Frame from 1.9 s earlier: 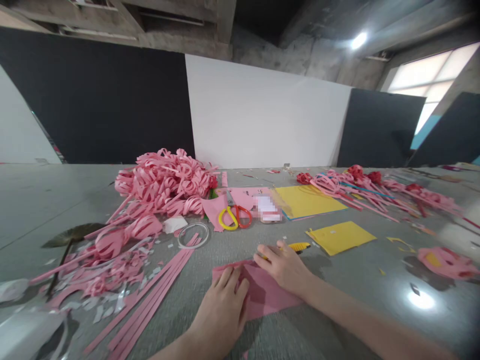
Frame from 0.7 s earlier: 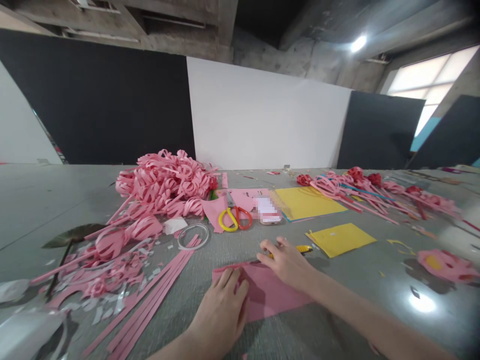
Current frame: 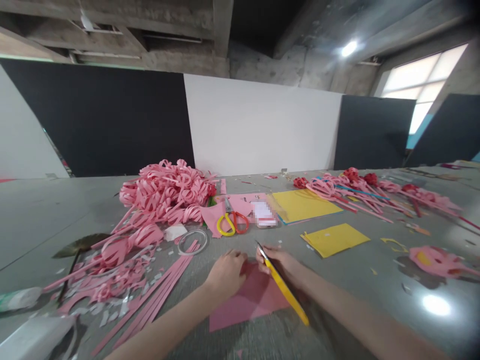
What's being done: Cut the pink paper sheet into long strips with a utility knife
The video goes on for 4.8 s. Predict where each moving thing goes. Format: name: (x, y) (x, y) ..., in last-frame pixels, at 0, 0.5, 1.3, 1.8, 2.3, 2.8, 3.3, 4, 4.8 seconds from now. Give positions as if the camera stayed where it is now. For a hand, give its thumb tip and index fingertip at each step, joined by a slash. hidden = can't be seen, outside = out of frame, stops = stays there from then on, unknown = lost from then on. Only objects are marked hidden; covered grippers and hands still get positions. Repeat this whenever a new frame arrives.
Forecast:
pink paper sheet: (253, 294) (253, 293) (252, 293) (251, 292) (252, 292) (257, 290) (269, 292) (264, 293) (264, 294)
yellow utility knife: (283, 285) (282, 288) (281, 289) (281, 289) (281, 289) (281, 289) (279, 238) (277, 256) (278, 258)
left hand: (243, 268)/(247, 267) (243, 264)/(247, 264) (243, 263)/(247, 263) (243, 264)/(245, 265) (240, 262)/(242, 259) (235, 289)/(240, 282) (238, 301)/(246, 289) stops
right hand: (263, 249)/(262, 257) (261, 253)/(262, 261) (260, 254)/(260, 261) (260, 254)/(261, 261) (260, 254)/(259, 260) (258, 254)/(258, 262) (266, 241)/(261, 239) (259, 264)/(246, 260) (259, 264)/(246, 262)

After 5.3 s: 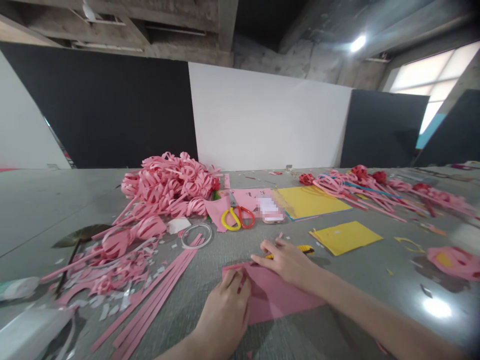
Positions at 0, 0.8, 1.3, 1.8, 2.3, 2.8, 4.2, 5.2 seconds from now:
left hand: (241, 297)/(252, 280) (240, 283)/(250, 266) (256, 257)/(255, 263) (256, 256)/(252, 261) (258, 255)/(254, 262) (255, 255)/(254, 261) (247, 261)/(251, 262) (253, 256)/(252, 256)
right hand: (267, 259)/(254, 257) (277, 251)/(263, 242) (279, 248)/(268, 238) (277, 248)/(267, 239) stops

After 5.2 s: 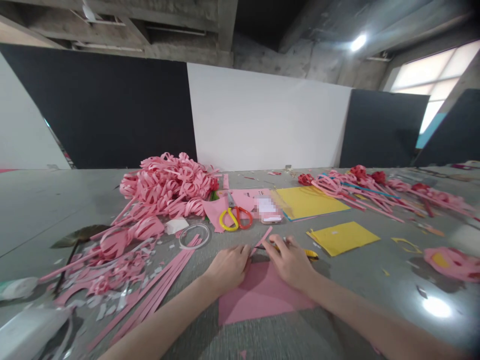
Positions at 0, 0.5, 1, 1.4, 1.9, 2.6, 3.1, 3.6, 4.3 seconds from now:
pink paper sheet: (265, 288) (268, 289) (273, 298) stops
yellow utility knife: (289, 250) (289, 251) (287, 249) (282, 261) (281, 263) (281, 263) (283, 261) stops
left hand: (250, 257)/(249, 257) (234, 289)/(245, 280) (231, 300)/(245, 289) stops
right hand: (272, 250)/(263, 242) (273, 252)/(263, 244) (271, 249)/(260, 241) (262, 269)/(247, 259) (258, 269)/(247, 260) (257, 267)/(248, 263) (259, 267)/(249, 264) (260, 267)/(251, 264) (261, 266)/(253, 265)

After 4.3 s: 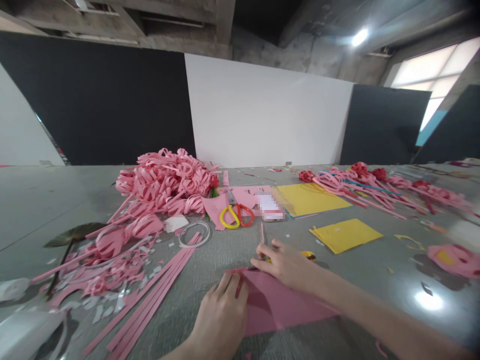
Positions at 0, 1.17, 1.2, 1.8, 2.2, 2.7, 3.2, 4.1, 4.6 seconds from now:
yellow utility knife: (287, 258) (287, 260) (288, 260) (290, 258) (291, 276) (289, 284) (288, 287) (288, 287) (293, 278)
left hand: (235, 300)/(248, 286) (239, 300)/(250, 285) (239, 299)/(250, 284) (240, 298)/(251, 288) (239, 292)/(244, 275) (245, 265)/(248, 267) (242, 265)/(243, 268) (236, 268)/(236, 269) (234, 260)/(246, 260)
right hand: (264, 264)/(255, 263) (266, 266)/(254, 261) (266, 266)/(254, 261) (268, 263)/(257, 262) (269, 237)/(259, 239) (267, 244)/(258, 247) (266, 245)/(258, 249) (266, 247)/(260, 250) (266, 245)/(260, 245)

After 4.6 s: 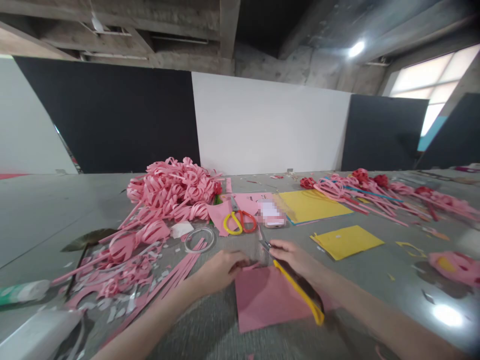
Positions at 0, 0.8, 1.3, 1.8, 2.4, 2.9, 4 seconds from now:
pink paper sheet: (277, 293) (289, 299) stops
yellow utility knife: (295, 283) (287, 260) (287, 261) (285, 262) (284, 264) (285, 263) (288, 261)
left hand: (237, 265)/(249, 265) (260, 314)/(262, 286) (262, 319)/(257, 289) (262, 321)/(257, 289) (263, 320)/(257, 288) (262, 322)/(257, 288) (262, 319)/(256, 287)
right hand: (269, 250)/(262, 251) (273, 253)/(269, 251) (269, 266)/(266, 269) (270, 268)/(262, 268) (268, 269)/(264, 273) (271, 267)/(267, 272) (271, 268)/(270, 268)

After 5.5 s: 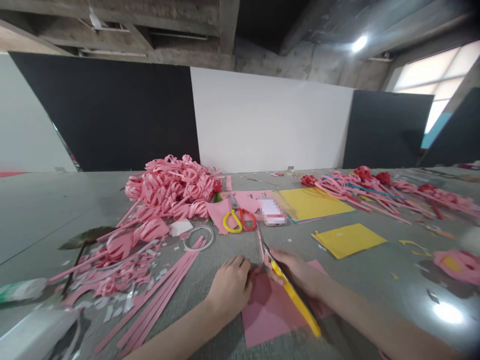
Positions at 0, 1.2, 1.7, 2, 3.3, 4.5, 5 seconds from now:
pink paper sheet: (281, 301) (280, 301) (280, 300) (274, 296) (221, 261) (221, 271) (221, 271)
yellow utility knife: (292, 291) (292, 294) (292, 293) (297, 275) (312, 247) (298, 261) (298, 260)
left hand: (249, 272)/(251, 275) (248, 269)/(250, 274) (237, 273)/(243, 279) (228, 263)/(233, 267) (255, 289)/(269, 282) (272, 308)/(274, 278) (272, 308)/(274, 278)
right hand: (270, 249)/(268, 264) (269, 251)/(268, 265) (269, 251)/(268, 265) (278, 235)/(277, 249) (298, 211)/(295, 220) (278, 271)/(278, 271) (278, 272)/(276, 271)

